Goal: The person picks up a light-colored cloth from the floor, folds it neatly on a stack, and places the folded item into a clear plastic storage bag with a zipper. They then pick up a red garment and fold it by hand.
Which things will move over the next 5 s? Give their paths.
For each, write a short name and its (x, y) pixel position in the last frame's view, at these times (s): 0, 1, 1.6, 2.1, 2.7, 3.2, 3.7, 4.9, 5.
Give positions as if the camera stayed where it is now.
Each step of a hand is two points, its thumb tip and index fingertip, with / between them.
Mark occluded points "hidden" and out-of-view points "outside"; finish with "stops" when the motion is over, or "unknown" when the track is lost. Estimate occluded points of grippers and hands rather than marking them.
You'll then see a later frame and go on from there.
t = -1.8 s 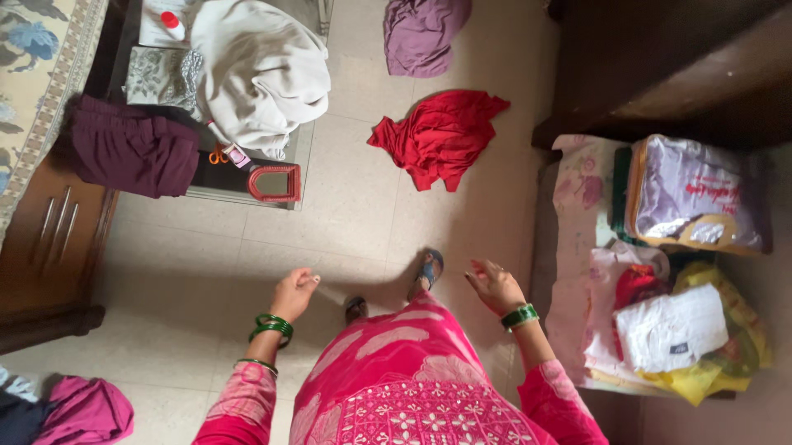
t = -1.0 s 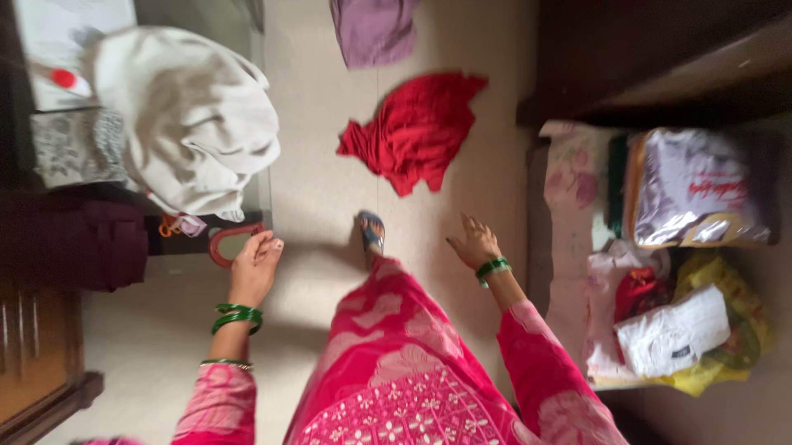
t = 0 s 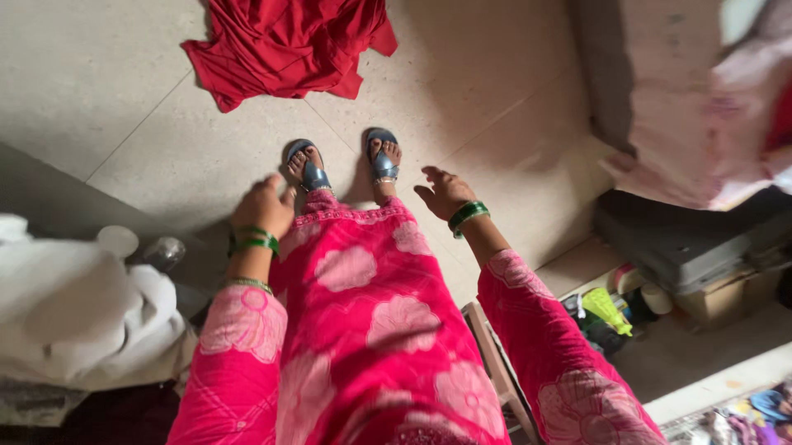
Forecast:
red garment: (295, 44) outside outside outside outside outside outside outside outside
left hand: (293, 190)/(277, 176) (307, 90)/(308, 89) unknown
right hand: (416, 188)/(425, 169) (402, 185)/(406, 168) (419, 303)/(415, 272) outside outside outside outside outside outside

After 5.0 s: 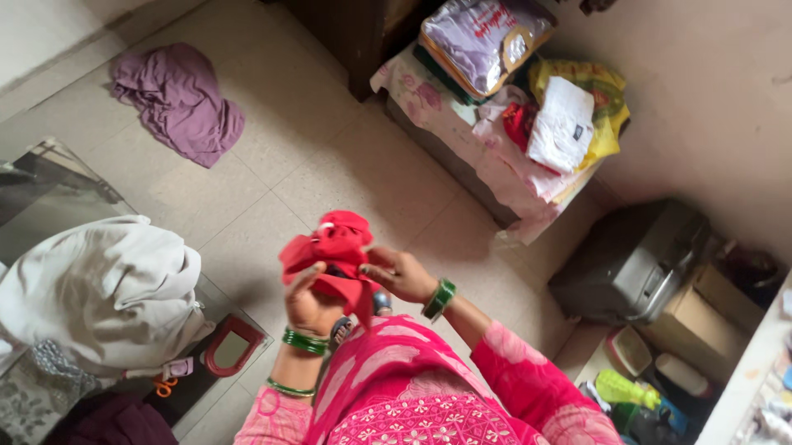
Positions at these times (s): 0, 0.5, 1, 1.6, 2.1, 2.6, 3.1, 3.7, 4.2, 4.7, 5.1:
red garment: (334, 257) (333, 295) (344, 260) (356, 276) (383, 249) (405, 257) (388, 240) (383, 236) (429, 258) (501, 257) (518, 255)
left hand: (322, 268)/(328, 236) (323, 283)/(335, 276) (332, 274)/(335, 230) (274, 293)/(292, 252) (366, 262)/(373, 252) (371, 231)/(383, 223) (321, 227)/(360, 195) (311, 251)/(342, 217) (384, 216)/(427, 211) (482, 231)/(485, 235) (494, 263)/(509, 266)
right hand: (365, 270)/(361, 258) (317, 341)/(311, 338) (469, 236)/(461, 235) (432, 166)/(427, 164) (425, 312)/(418, 313) (469, 245)/(472, 237) (439, 269)/(430, 257) (466, 205)/(437, 199) (446, 258)/(430, 245) (522, 240)/(502, 228) (527, 248)/(518, 230)

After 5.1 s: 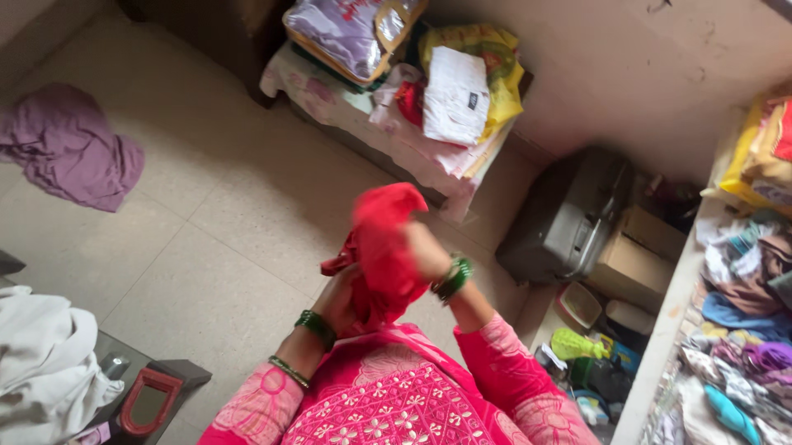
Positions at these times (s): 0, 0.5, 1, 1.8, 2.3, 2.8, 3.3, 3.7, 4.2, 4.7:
red garment: (384, 253) (397, 243) (428, 249) (439, 264) (454, 324) (488, 327) (519, 300) (533, 276) (586, 296) (624, 300)
left hand: (363, 265)/(385, 264) (390, 245)/(407, 240) (409, 219)/(421, 210) (366, 244)/(398, 226) (410, 289)/(440, 289) (406, 308)/(414, 316) (509, 285)/(531, 303) (549, 267)/(564, 286) (598, 275)/(573, 277) (591, 274)/(594, 272)
right hand: (382, 246)/(374, 228) (451, 279)/(454, 246) (524, 267)/(496, 223) (590, 301)/(566, 273) (566, 361)/(560, 338) (642, 349)/(605, 315) (541, 284)/(524, 278) (565, 378)/(576, 347) (629, 290)/(607, 267) (612, 296)/(602, 277)

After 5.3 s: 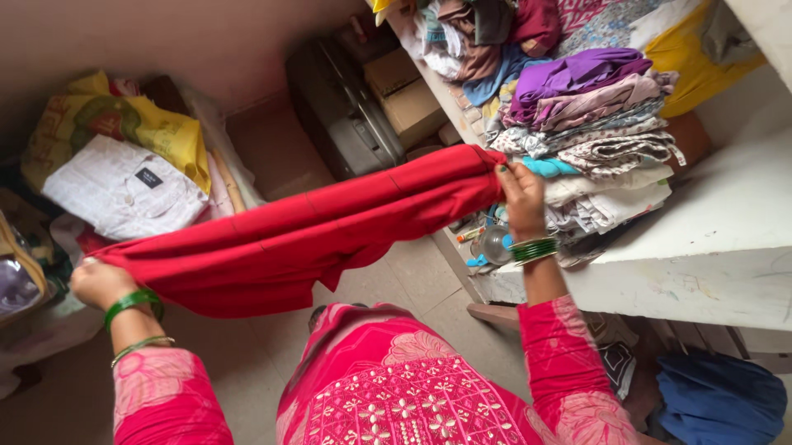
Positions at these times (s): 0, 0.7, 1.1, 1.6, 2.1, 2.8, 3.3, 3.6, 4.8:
red garment: (303, 237) (370, 219) (354, 215) (314, 225) (286, 245) (317, 217) (327, 230) (315, 254) (335, 283)
left hand: (85, 246)/(92, 243) (330, 209)/(347, 208) (271, 191)/(276, 197) (330, 225)/(345, 211) (282, 210)/(317, 204) (153, 226)/(101, 211) (293, 219)/(301, 214) (223, 230)/(213, 218) (292, 296)/(304, 279)
right hand: (498, 168)/(489, 167) (387, 231)/(378, 205) (441, 169)/(420, 163) (320, 257)/(303, 206) (322, 296)/(311, 274) (429, 186)/(426, 175) (370, 237)/(368, 204) (406, 207)/(404, 200) (397, 230)/(391, 234)

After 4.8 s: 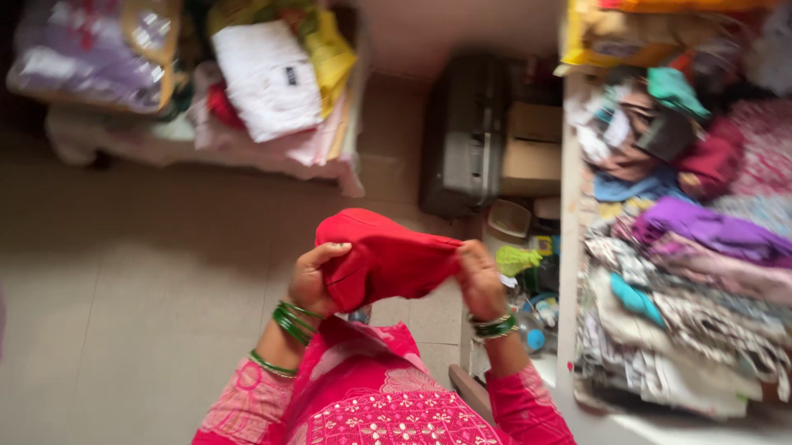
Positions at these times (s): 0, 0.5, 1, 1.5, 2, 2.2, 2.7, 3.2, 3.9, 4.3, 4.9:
red garment: (381, 257) (298, 331) outside outside outside outside outside outside outside outside outside
left hand: (344, 241)/(361, 234) (196, 340)/(284, 294) outside/(248, 432) outside outside outside outside outside outside outside outside
right hand: (461, 252)/(453, 252) (366, 297)/(358, 292) (256, 434)/(243, 433) (297, 384)/(275, 400) outside outside (258, 408)/(248, 403) outside (285, 408)/(277, 401) (281, 404)/(267, 407) (290, 378)/(272, 384)

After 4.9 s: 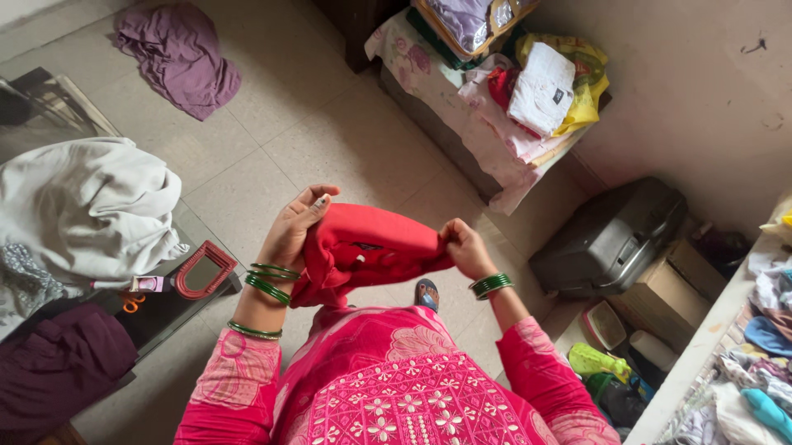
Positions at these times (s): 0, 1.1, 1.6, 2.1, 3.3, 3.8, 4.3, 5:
red garment: (369, 247) (424, 261) (410, 268) (433, 253) (456, 263) (361, 207) (316, 206) (333, 211)
left hand: (324, 199)/(332, 190) (353, 232)/(360, 227) (418, 234)/(421, 230) (387, 246)/(398, 225) (417, 235)/(427, 226) (386, 171)/(400, 162) (323, 169)/(335, 158) (226, 132)/(230, 123)
right hand: (452, 248)/(444, 238) (500, 242)/(491, 243) (431, 276)/(440, 236) (493, 236)/(483, 215) (517, 250)/(509, 236) (405, 261)/(390, 227) (382, 288)/(375, 283) (468, 212)/(454, 200)

